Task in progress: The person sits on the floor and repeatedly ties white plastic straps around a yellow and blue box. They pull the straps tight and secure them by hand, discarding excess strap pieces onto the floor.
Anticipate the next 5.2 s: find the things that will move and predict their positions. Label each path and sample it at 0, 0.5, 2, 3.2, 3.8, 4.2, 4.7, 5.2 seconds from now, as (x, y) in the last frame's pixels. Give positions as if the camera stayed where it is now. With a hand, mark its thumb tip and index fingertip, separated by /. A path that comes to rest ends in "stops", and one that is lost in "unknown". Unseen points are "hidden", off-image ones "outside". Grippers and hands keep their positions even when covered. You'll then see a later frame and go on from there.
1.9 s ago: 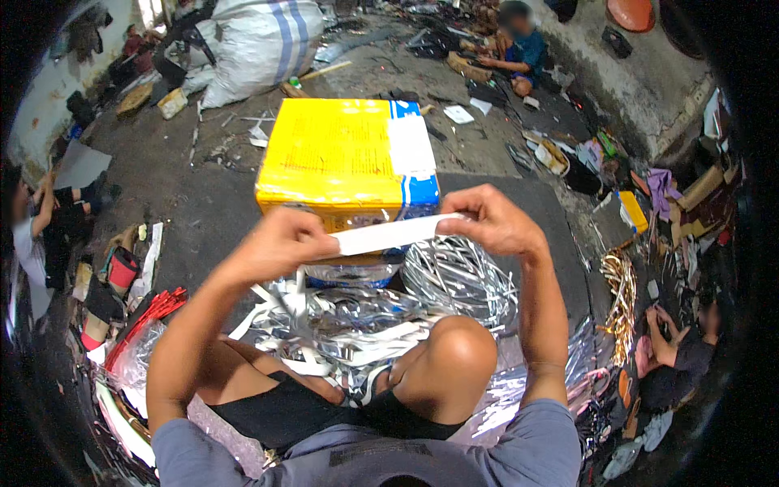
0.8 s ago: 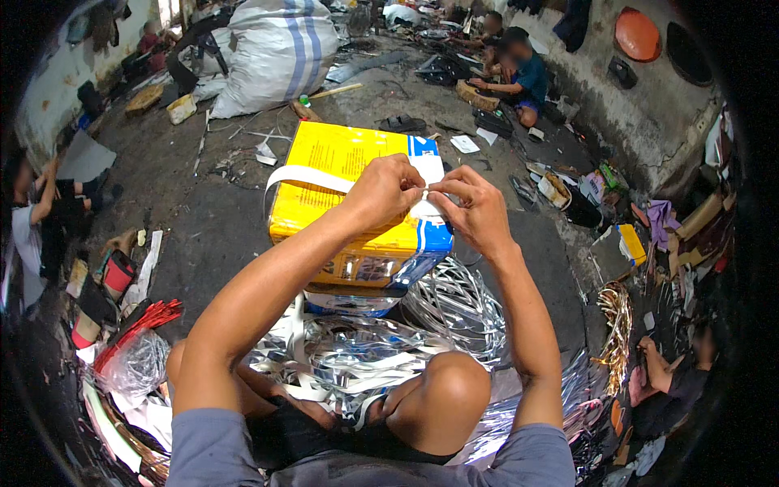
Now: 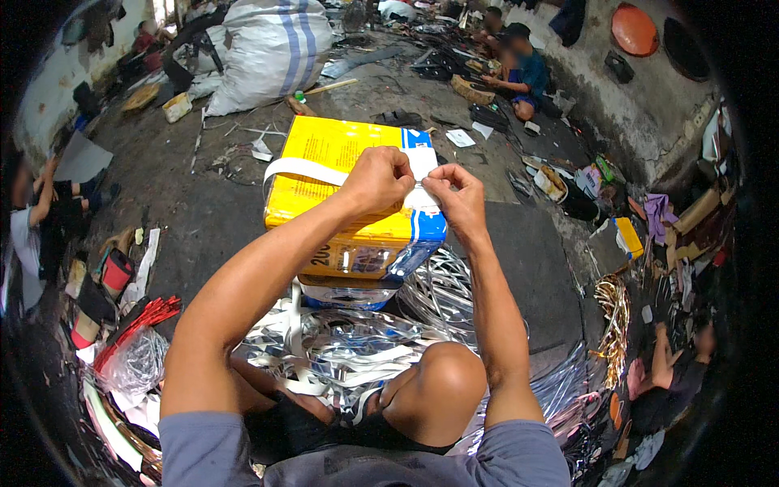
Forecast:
white and silver plastic strap: (304, 169) (306, 174) (431, 252) (467, 301) hidden hidden hidden hidden
white and silver plastic strap: hidden hidden hidden hidden hidden (391, 347) (373, 327) (384, 306)
left hand: (411, 182)/(406, 180) (428, 185)/(421, 183) (432, 188)/(430, 185) (433, 208)/(447, 189) (366, 359)/(373, 340) (393, 367)/(393, 348) (360, 328)/(357, 337) (345, 348)/(340, 319)
right hand: (426, 182)/(429, 179) (435, 177)/(438, 194) (420, 286)/(423, 288) (463, 313)/(473, 315) (392, 364)/(402, 354) (392, 353)/(396, 349) (400, 324)/(406, 313) (450, 276)/(451, 280)

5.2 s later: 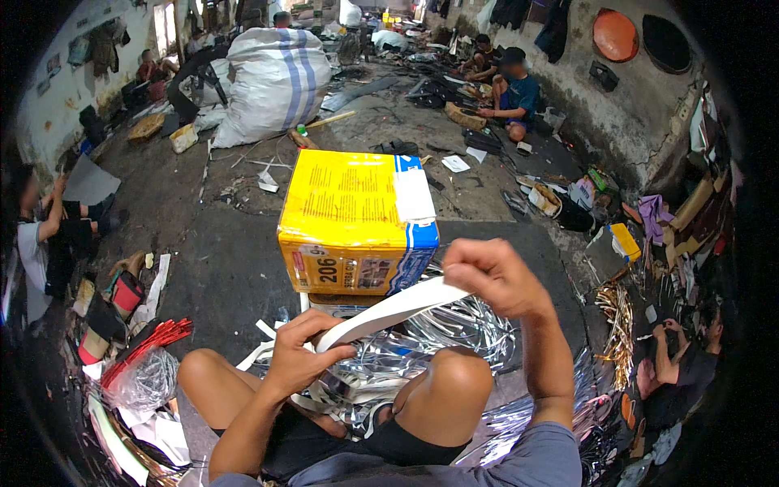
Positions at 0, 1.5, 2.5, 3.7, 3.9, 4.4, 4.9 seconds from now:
white and silver plastic strap: (389, 310) (327, 229) (320, 191) (315, 197) (318, 197) (316, 197) (310, 200)
left hand: (355, 353)/(350, 327) (242, 217)/(236, 219) (412, 206)/(408, 206) (412, 211)/(409, 209) (422, 206)/(417, 205) (427, 206)/(424, 206) (425, 204)/(422, 201)
right hand: (445, 278)/(447, 283) (413, 239)/(415, 246) (424, 210)/(425, 204) (423, 203)/(432, 208) (431, 202)/(433, 218) (438, 175)/(440, 190) (421, 261)/(419, 266)

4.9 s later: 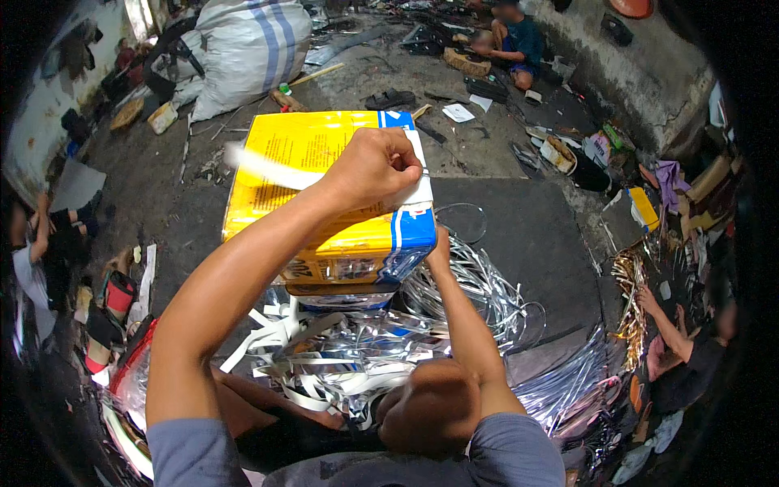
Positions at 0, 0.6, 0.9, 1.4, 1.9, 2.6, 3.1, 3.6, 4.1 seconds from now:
white and silver plastic strap: (280, 173) (429, 246) (431, 249) (474, 276) hidden hidden hidden hidden hidden
white and silver plastic strap: hidden hidden hidden hidden (351, 331) (373, 304) (283, 177) (273, 170) (273, 173)
left hand: (415, 171)/(413, 167) (420, 177)/(418, 177) (419, 188)/(425, 181) (425, 193)/(431, 167) (337, 344)/(334, 335) (351, 327)/(345, 294) (175, 181)/(173, 172) (401, 171)/(397, 158) (400, 179)/(397, 172)
right hand: (420, 229)/(419, 234) (440, 288)/(444, 289) (443, 289)/(447, 289) (483, 300)/(494, 305) (364, 354)/(365, 342) (409, 319)/(410, 292) (401, 171)/(405, 177) (412, 170)/(417, 159) (418, 183)/(420, 173)

